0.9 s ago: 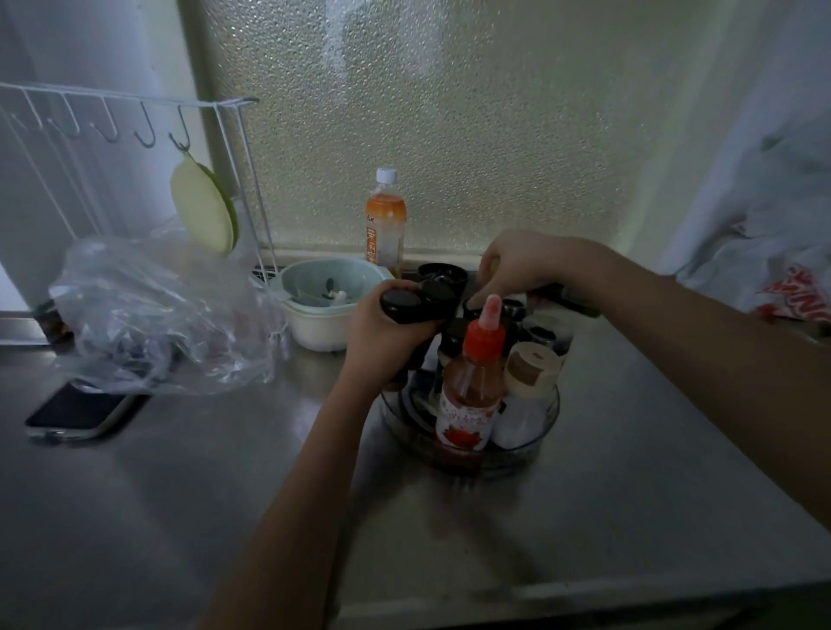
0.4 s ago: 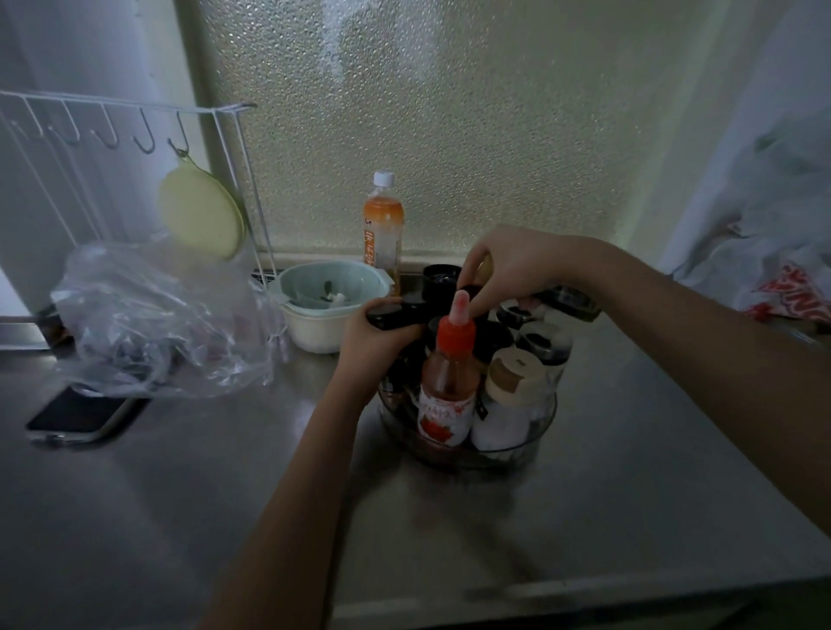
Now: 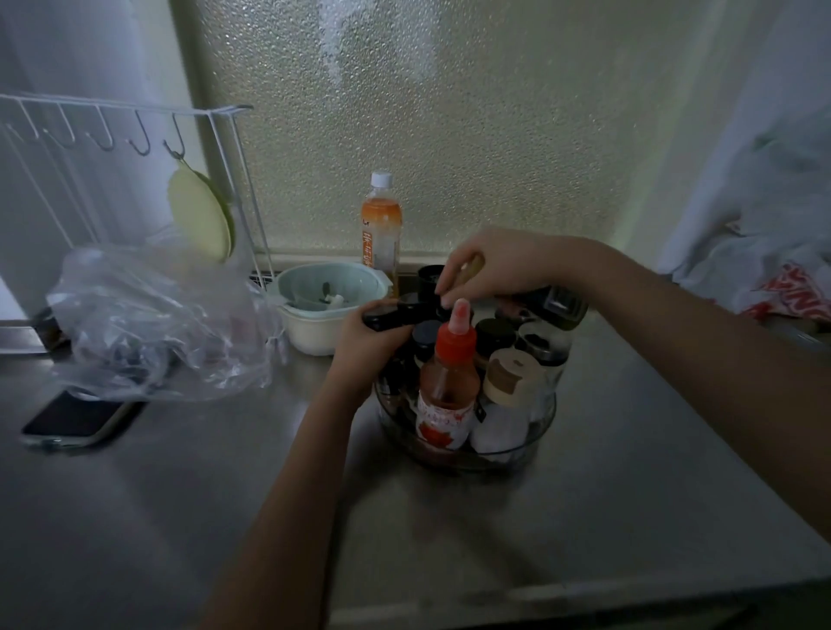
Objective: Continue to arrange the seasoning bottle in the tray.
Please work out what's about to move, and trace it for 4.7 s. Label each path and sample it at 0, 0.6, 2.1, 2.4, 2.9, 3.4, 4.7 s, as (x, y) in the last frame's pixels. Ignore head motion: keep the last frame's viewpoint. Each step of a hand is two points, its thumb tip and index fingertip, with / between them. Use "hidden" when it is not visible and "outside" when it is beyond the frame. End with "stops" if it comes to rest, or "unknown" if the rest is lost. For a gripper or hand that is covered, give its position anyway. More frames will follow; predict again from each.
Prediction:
round clear tray: (465, 435) (465, 435) (465, 435) (471, 443) (479, 448) stops
small dark bottle with gold cap: (548, 301) (515, 295) (496, 285) (488, 284) (486, 264) (521, 213) hidden
black-capped jar of pale seasoning: hidden hidden hidden hidden hidden (421, 222) (413, 339)
black-capped jar of brown spice: (387, 325) (396, 333) (503, 420) stops
black-capped jar of red spice: (417, 313) hidden (410, 328) (459, 392) stops
left hand: (421, 326)/(420, 311) (430, 337)/(423, 311) (409, 297)/(438, 305) (415, 303)/(442, 311) (419, 323)/(426, 334) (441, 293)/(387, 274) (436, 373)/(416, 363)
right hand: (439, 300)/(438, 291) (417, 297)/(424, 269) (463, 298)/(490, 300) (456, 298)/(481, 305) (439, 295)/(462, 301) (392, 174)/(420, 165) (417, 314)/(373, 279)

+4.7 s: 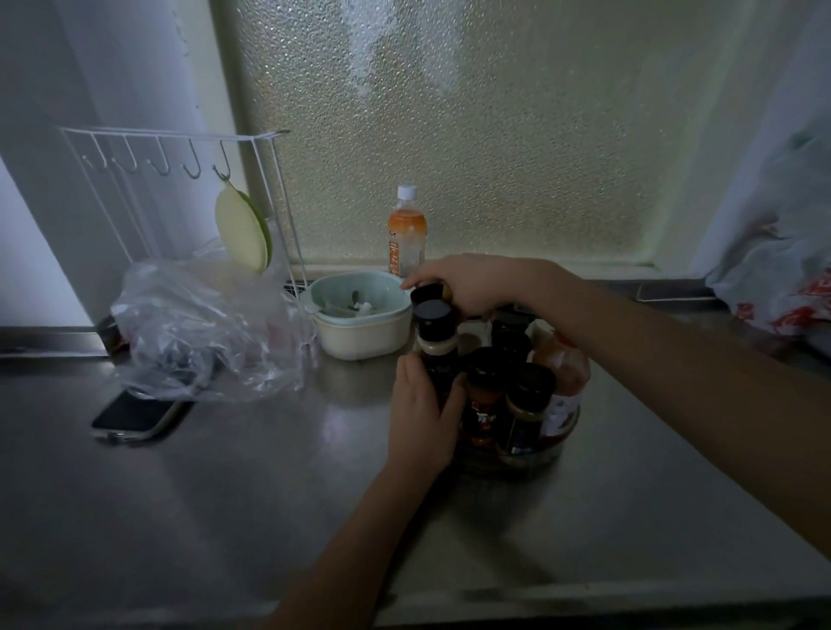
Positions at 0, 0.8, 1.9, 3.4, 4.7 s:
round clear tray: (504, 451) (504, 451) (492, 449) (498, 453) (485, 356)
small dark bottle with gold cap: hidden (536, 268) (435, 353) (465, 389) (462, 306)
black-capped jar of pale seasoning: (438, 344) (470, 338) stops
left hand: (460, 376)/(440, 367) (440, 370)/(445, 320) (457, 378)/(447, 369) (465, 429)/(445, 423) (490, 351)/(467, 350)
right hand: (442, 320)/(400, 287) (506, 179)/(517, 191) (510, 428)/(556, 376) (549, 418)/(557, 419) (497, 350)/(513, 348)

